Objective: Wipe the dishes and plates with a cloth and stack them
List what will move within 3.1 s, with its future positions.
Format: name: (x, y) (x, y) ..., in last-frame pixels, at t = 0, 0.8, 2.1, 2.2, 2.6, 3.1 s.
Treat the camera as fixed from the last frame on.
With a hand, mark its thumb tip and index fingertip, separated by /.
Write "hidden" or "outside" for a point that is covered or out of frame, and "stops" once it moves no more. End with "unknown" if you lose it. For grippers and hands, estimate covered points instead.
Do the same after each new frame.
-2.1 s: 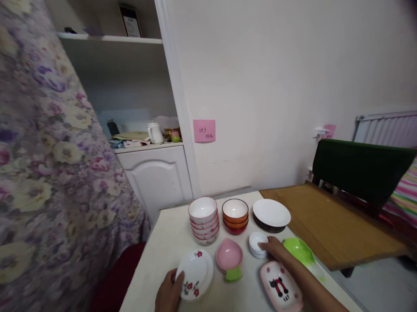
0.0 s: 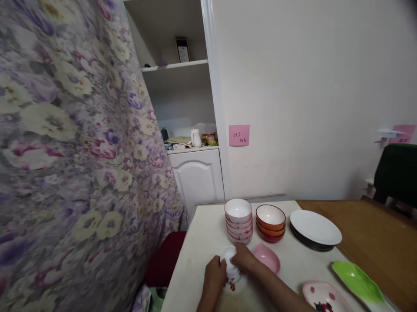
white plate with red flowers: (233, 280) (233, 280) outside outside outside outside
stack of small white dishes: (230, 261) (230, 262) hidden hidden outside outside
left hand: (222, 260)/(225, 265) (210, 260)/(214, 265) outside outside outside outside

